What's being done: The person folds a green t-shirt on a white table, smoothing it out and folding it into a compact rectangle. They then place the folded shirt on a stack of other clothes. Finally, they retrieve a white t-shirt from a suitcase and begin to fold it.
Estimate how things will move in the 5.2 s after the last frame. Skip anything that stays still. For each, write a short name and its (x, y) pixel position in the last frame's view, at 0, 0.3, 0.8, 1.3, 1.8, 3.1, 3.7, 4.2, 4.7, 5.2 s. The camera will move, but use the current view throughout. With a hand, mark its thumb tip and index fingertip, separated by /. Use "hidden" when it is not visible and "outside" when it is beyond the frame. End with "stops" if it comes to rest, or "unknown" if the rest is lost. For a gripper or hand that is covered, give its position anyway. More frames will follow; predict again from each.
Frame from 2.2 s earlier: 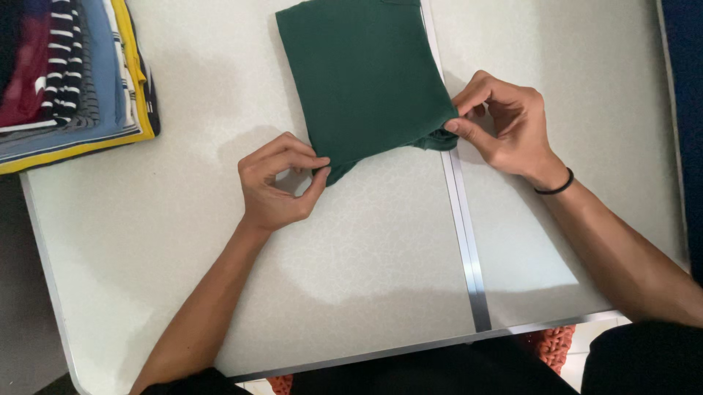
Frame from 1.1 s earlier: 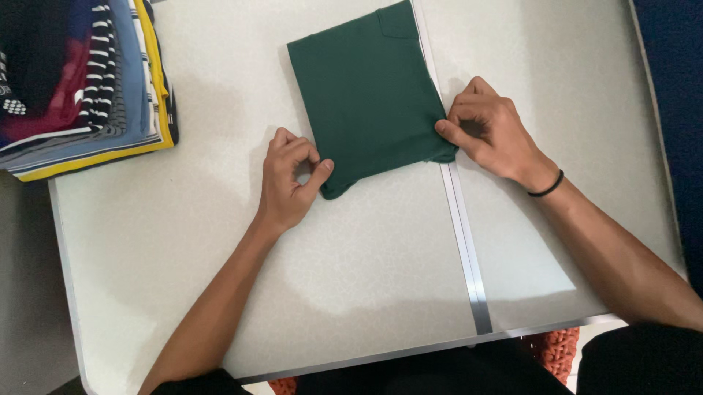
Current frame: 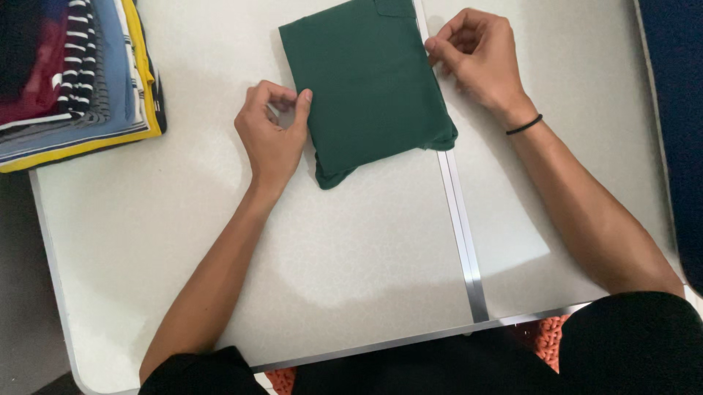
green t-shirt: (366, 86) (366, 86) (364, 85) (363, 61) (368, 71) (392, 126) (376, 128) (381, 131) (378, 125) (376, 123)
left hand: (309, 93)/(292, 101) (340, 113)/(298, 47) (371, 157)/(321, 61) (338, 148)/(363, 92) (316, 156)/(361, 104) (311, 82)/(338, 94) (289, 71)/(285, 58) (328, 75)/(320, 64) (311, 55)/(300, 46) (316, 57)/(302, 57)
right hand: (431, 40)/(439, 41) (402, 79)/(418, 12) (391, 129)/(390, 32) (421, 116)/(388, 72) (441, 127)/(399, 82) (430, 48)/(423, 24) (418, 44)/(425, 12) (412, 36)/(412, 23) (399, 46)/(407, 30) (396, 47)/(395, 30)

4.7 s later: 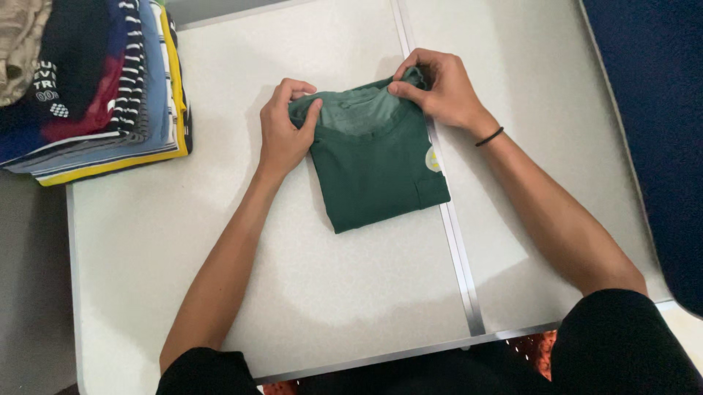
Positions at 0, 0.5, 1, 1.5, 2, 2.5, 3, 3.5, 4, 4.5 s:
left hand: (317, 100)/(309, 92) (321, 101)/(310, 100) (317, 95)/(308, 99) (273, 107)/(274, 97) (284, 127)/(288, 115) (288, 115)/(297, 112) (292, 103)/(279, 93) (301, 109)/(298, 106) (298, 105)/(291, 100) (290, 120)/(296, 99)
right hand: (390, 93)/(396, 81) (387, 93)/(386, 81) (383, 80)/(404, 71) (406, 74)/(405, 59) (411, 87)/(412, 68) (408, 73)/(410, 68) (407, 77)/(413, 52) (395, 78)/(393, 69) (407, 72)/(403, 60) (400, 89)/(395, 75)

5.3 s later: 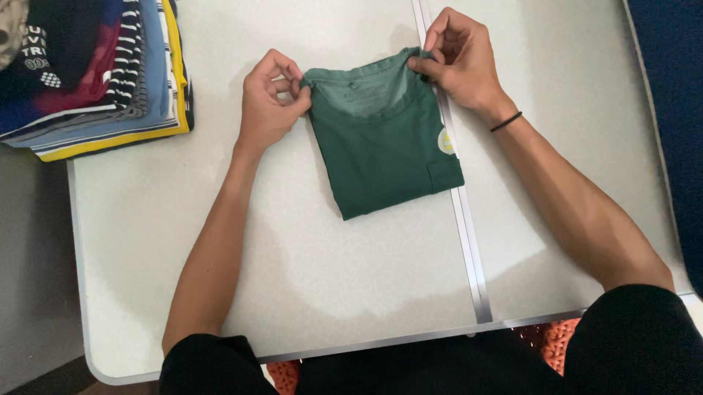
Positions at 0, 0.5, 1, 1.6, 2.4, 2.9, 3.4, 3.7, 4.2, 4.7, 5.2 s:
green t-shirt: (383, 137) (385, 136) (384, 136) (385, 135) (387, 137) (384, 140) (393, 128) (389, 112) (378, 97) (391, 81) (372, 78)
left hand: (310, 86)/(299, 74) (314, 83)/(309, 80) (308, 74)/(308, 66) (319, 85)/(314, 73) (306, 98)/(296, 81) (322, 92)/(309, 78) (360, 129)/(343, 63) (360, 115)/(351, 77) (339, 89)/(345, 76) (363, 126)/(343, 58) (346, 106)/(321, 44)
right hand: (410, 59)/(430, 51) (411, 60)/(413, 45) (413, 51)/(409, 40) (409, 70)/(405, 53) (406, 63)/(430, 44) (396, 95)/(409, 53) (408, 74)/(422, 48) (412, 52)/(430, 29) (420, 64)/(416, 15) (437, 18)/outside (402, 61)/(413, 13)

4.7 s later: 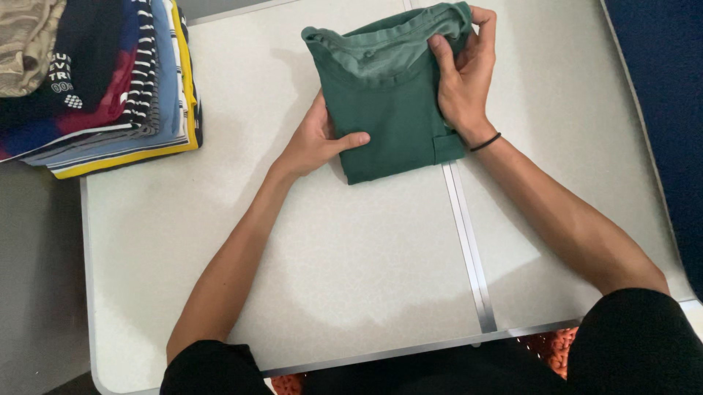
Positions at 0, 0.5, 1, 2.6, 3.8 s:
green t-shirt: (390, 97) (372, 94) (346, 60) outside outside
left hand: (365, 139)/(345, 76) (348, 120)/(324, 64) (304, 49)/(284, 12) outside outside
right hand: (432, 38)/(451, 17) (400, 78)/(409, 34) (367, 27)/outside outside outside

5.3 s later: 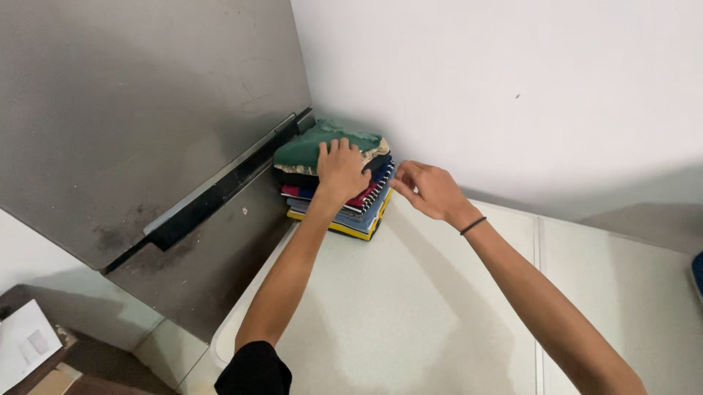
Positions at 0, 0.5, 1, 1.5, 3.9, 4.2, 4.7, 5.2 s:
green t-shirt: (319, 146) (347, 131) stops
left hand: (368, 171)/(354, 152) (527, 145)/(527, 136) outside outside outside unknown
right hand: (390, 182)/(402, 182) (542, 163)/(544, 162) outside outside unknown

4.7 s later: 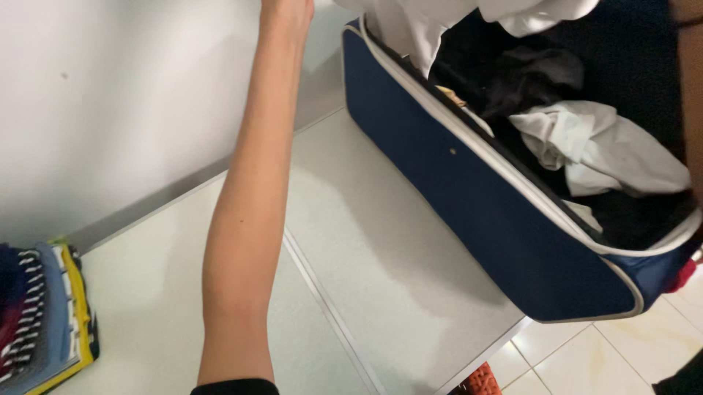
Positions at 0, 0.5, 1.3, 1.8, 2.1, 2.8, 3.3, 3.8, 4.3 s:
white t-shirt: (364, 71) (220, 114) (233, 237) (203, 243) (206, 237) (237, 214) (217, 222) (213, 227) (226, 252)

